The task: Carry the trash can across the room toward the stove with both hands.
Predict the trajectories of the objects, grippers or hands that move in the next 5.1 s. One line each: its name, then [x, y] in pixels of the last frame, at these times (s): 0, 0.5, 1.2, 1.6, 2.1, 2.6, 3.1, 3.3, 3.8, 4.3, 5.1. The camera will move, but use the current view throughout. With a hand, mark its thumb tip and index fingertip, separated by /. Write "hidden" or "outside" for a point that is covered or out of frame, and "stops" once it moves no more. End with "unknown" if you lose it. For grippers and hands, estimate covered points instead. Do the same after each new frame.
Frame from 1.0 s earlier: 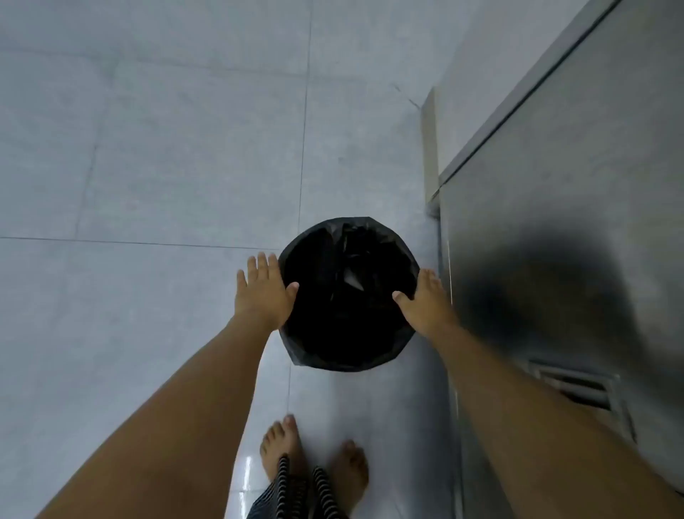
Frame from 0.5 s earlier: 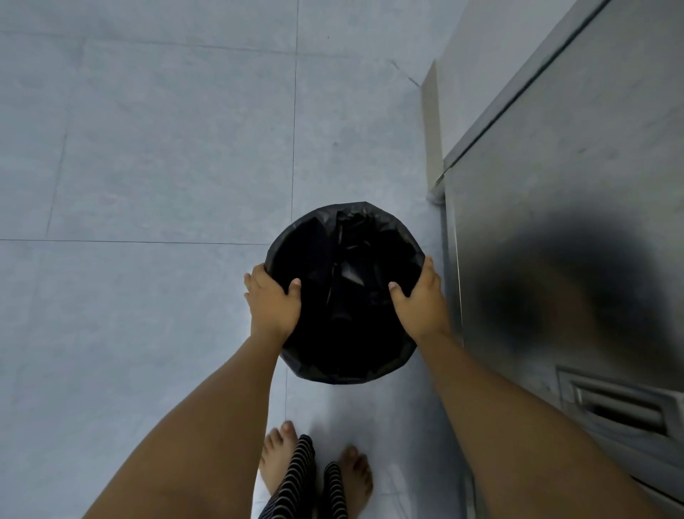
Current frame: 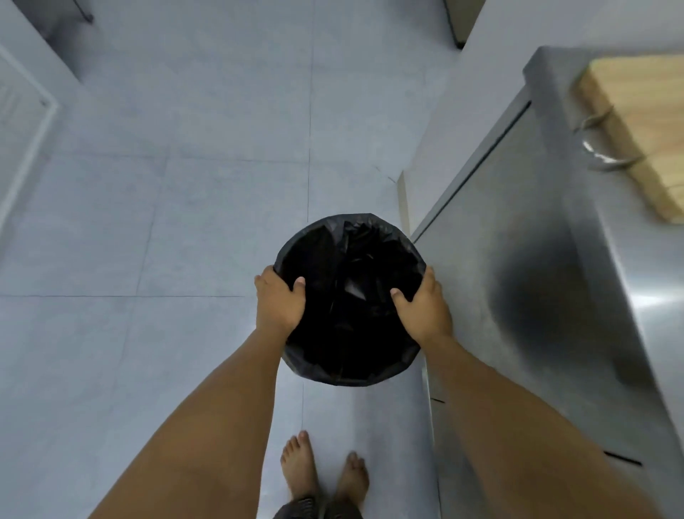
black trash can with bag liner: [351, 300] [344, 234] [378, 46] outside outside outside outside outside outside outside outside
left hand: [302, 277]/[279, 271] [260, 173]/[229, 174] outside/[269, 9] outside outside outside outside outside outside outside outside
right hand: [395, 287]/[430, 266] [408, 203]/[457, 179] outside outside outside outside outside outside outside outside outside

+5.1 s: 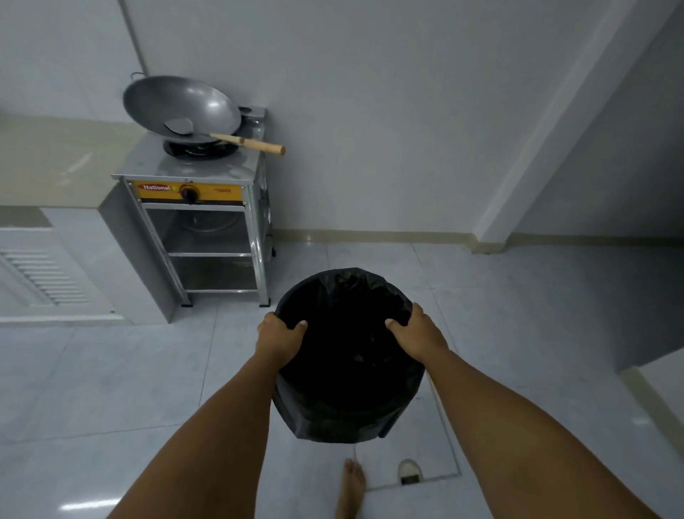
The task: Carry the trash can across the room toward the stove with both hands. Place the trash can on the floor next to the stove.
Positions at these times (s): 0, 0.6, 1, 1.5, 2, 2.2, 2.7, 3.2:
black trash can with bag liner: [347, 353] [356, 258] [341, 230] [322, 238] [317, 258] [318, 260] [319, 257] [317, 243]
left hand: [306, 322]/[280, 320] [325, 239]/[303, 245] [317, 218]/[297, 227] [303, 228]/[288, 233] [301, 253]/[288, 255] [300, 257]/[289, 258] [303, 257]/[291, 253] [301, 243]/[290, 240]
right hand: [386, 318]/[410, 308] [381, 232]/[397, 226] [359, 211]/[374, 210] [337, 227]/[349, 224] [332, 248]/[342, 244] [333, 249]/[343, 244] [336, 257]/[347, 251] [334, 243]/[345, 237]

